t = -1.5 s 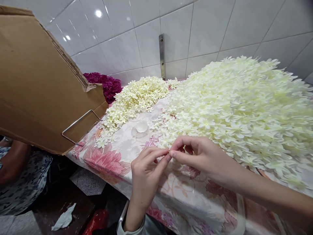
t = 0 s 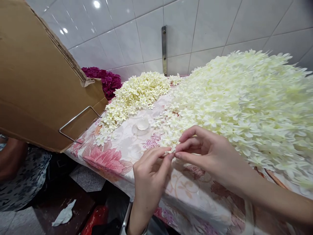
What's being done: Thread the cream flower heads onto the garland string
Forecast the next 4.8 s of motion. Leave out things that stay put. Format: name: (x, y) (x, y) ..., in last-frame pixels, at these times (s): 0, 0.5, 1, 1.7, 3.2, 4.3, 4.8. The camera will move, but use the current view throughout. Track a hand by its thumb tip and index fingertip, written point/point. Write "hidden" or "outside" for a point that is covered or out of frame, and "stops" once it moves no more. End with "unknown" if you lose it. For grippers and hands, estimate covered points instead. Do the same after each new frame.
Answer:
left hand: (170, 154)/(172, 152) (173, 158)/(178, 156) (171, 157)/(174, 157) (174, 160)/(176, 160) (174, 160)/(176, 160) (174, 160)/(182, 161) (174, 161)/(181, 158)
right hand: (175, 151)/(182, 145) (173, 155)/(182, 142) (174, 154)/(180, 145) (174, 155)/(178, 148) (174, 156)/(178, 147) (176, 158)/(179, 149) (177, 158)/(180, 146)

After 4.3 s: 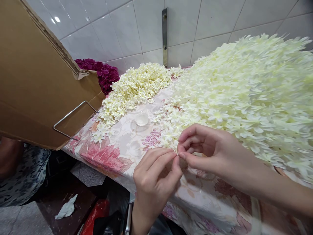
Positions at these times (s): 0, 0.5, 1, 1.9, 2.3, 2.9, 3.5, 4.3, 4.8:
thin garland string: (177, 153) (177, 152) (178, 152) (178, 152) (178, 152) (178, 156) (176, 159) (174, 158) (190, 148)
left hand: (176, 158)/(184, 159) (175, 159)/(183, 156) (175, 159)/(183, 157) (176, 159)/(182, 156) (177, 159)/(182, 157) (177, 160)/(183, 162) (172, 160)/(178, 165) (161, 156)/(167, 162) (192, 153)/(188, 154)
right hand: (178, 156)/(181, 146) (179, 156)/(182, 143) (180, 157)/(183, 144) (179, 156)/(181, 145) (181, 156)/(182, 145) (180, 161)/(179, 151) (179, 162)/(182, 164) (190, 153)/(190, 161) (200, 149)/(198, 156)

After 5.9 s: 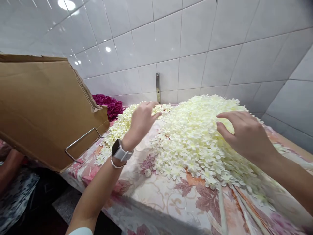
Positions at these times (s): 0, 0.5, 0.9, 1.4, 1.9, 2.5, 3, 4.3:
left hand: (160, 113)/(160, 107) (165, 117)/(174, 109) (139, 128)/(142, 127) (148, 133)/(150, 135) (141, 124)/(143, 124) (136, 115)/(137, 112) (135, 120)/(137, 117) (177, 138)/(175, 141)
right hand: (218, 122)/(214, 121) (211, 128)/(208, 125) (206, 131)/(202, 129) (200, 137)/(197, 134) (200, 137)/(195, 135) (166, 123)/(163, 124) unknown

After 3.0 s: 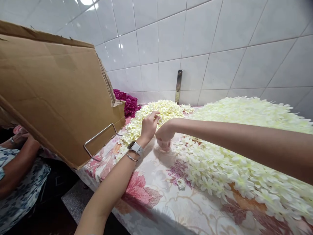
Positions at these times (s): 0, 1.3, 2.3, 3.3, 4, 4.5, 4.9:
small cream flower head: hidden (234, 147) hidden (237, 149) (244, 150) (259, 143) (242, 153)
left hand: (158, 118)/(161, 115) (226, 145)/(222, 149) (232, 153)/(234, 153) (240, 153)/(250, 151) (253, 167)/(266, 154) (222, 147)/(230, 149) (245, 154)/(249, 165)

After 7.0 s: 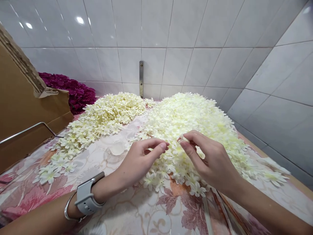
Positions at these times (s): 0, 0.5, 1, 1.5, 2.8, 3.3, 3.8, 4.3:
left hand: (168, 146)/(173, 152) (170, 146)/(175, 152) (165, 140)/(169, 148) (173, 178)/(168, 144) (172, 149)/(174, 151) (173, 152)/(180, 154) (172, 151)/(174, 160) (176, 159)/(174, 158)
right hand: (181, 142)/(180, 148) (181, 144)/(171, 141) (188, 135)/(194, 153) (171, 147)/(165, 142) (172, 151)/(171, 151) (173, 153)/(165, 146) (172, 152)/(168, 145) (174, 150)/(174, 155)

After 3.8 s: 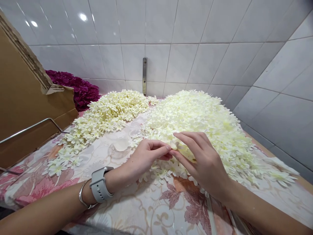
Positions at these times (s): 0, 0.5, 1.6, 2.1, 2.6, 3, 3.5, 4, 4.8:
cream flower head: hidden (175, 147) (174, 146) (182, 137) (183, 142) (180, 147) (179, 150) (180, 151) (183, 145)
cream flower head: hidden hidden hidden (181, 158) (164, 140) (163, 139) (160, 148) (157, 149) (153, 144)
left hand: (176, 147)/(177, 156) (180, 155)/(177, 154) (171, 147)/(170, 150) (171, 158)/(180, 160) (164, 140)/(163, 144) (167, 142)/(163, 138) (175, 150)/(172, 151) (176, 153)/(172, 159) (173, 145)/(168, 149)
right hand: (176, 148)/(172, 141) (178, 147)/(178, 151) (178, 145)/(178, 149) (183, 136)/(178, 139) (179, 141)/(178, 143) (176, 146)/(175, 149) (173, 153)/(174, 155) (172, 159)/(178, 162) (175, 149)/(178, 152)

